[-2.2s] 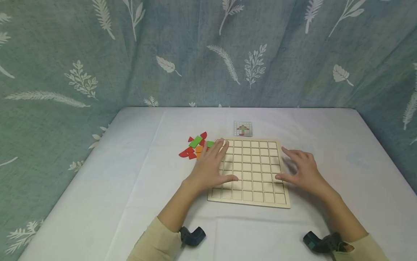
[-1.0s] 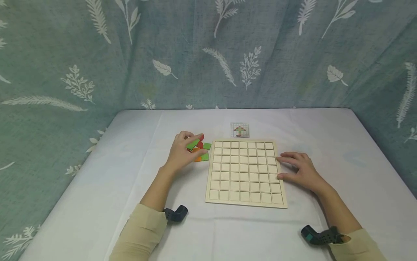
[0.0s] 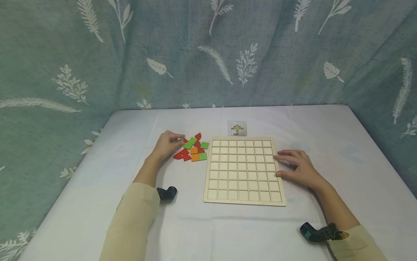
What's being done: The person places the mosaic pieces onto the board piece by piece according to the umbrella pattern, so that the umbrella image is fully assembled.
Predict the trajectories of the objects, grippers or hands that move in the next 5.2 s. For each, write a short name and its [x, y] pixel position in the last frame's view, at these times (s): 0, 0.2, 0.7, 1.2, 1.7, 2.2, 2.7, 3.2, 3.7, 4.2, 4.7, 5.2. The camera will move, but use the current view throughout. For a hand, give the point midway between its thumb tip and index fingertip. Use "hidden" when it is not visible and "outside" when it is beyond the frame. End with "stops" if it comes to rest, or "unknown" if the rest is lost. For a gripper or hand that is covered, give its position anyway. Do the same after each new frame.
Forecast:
small red triangle tile: [185, 141] [185, 140] [185, 136] [205, 131] [223, 132] [238, 142] [242, 150] stops
left hand: [177, 139] [178, 140] [178, 137] [197, 131] [216, 132] [232, 141] [235, 148] [235, 149] [234, 150] [227, 152] [211, 153] [189, 155]

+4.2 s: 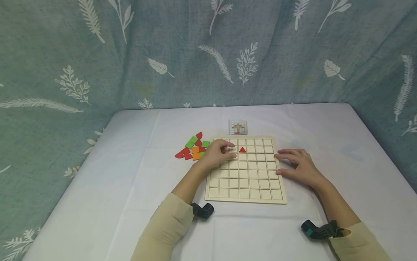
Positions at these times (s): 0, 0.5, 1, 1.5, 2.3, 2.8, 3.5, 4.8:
left hand: [227, 151] [212, 152] [190, 154] [172, 155] [174, 154] [171, 156] [170, 156] [182, 158]

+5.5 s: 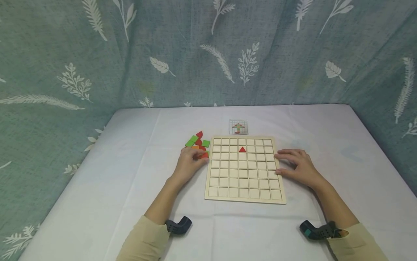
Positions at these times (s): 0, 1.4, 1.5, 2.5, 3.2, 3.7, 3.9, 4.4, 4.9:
red quarter-circle tile: [205, 155] [232, 153] [233, 153] [234, 156] stops
left hand: [199, 156] [227, 154] [228, 155] [228, 155] [217, 151] [203, 142] [199, 138] [193, 132] [194, 132]

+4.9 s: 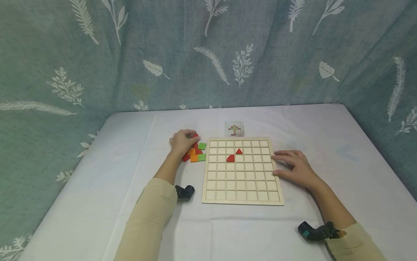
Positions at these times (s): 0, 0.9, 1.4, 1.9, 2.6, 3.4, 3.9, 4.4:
red quarter-circle tile: [196, 136] [200, 137] [202, 136] [209, 138] [222, 142] [242, 151] [249, 158] [248, 158]
left hand: [190, 135] [194, 137] [195, 136] [201, 138] [215, 143] [234, 152] [241, 158] [241, 159]

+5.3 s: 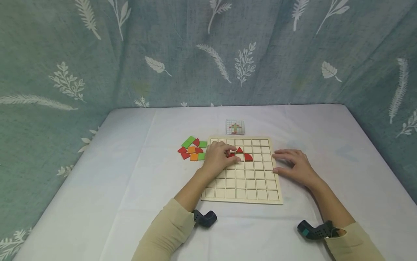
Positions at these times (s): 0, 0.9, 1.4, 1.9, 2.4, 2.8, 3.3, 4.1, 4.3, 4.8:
red quarter-circle tile: [185, 156] [185, 156] [185, 156] [185, 156] [185, 156] [186, 158] [185, 160] [196, 161] [204, 162] [210, 162]
left hand: [231, 154] [208, 155] [195, 158] [180, 156] [177, 157] [177, 157] [176, 159] [188, 161] [194, 163] [201, 163]

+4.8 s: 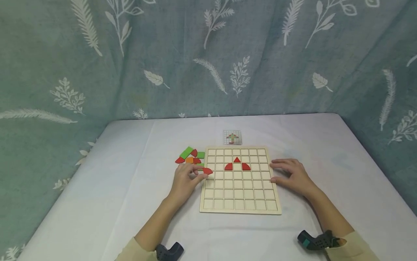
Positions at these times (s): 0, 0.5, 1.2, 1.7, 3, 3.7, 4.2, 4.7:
red quarter-circle tile: [208, 171] [217, 170] [232, 169] [243, 168] [256, 174] stops
left hand: [199, 172] [207, 170] [223, 169] [233, 168] [248, 174] [247, 174] [245, 174] [232, 171]

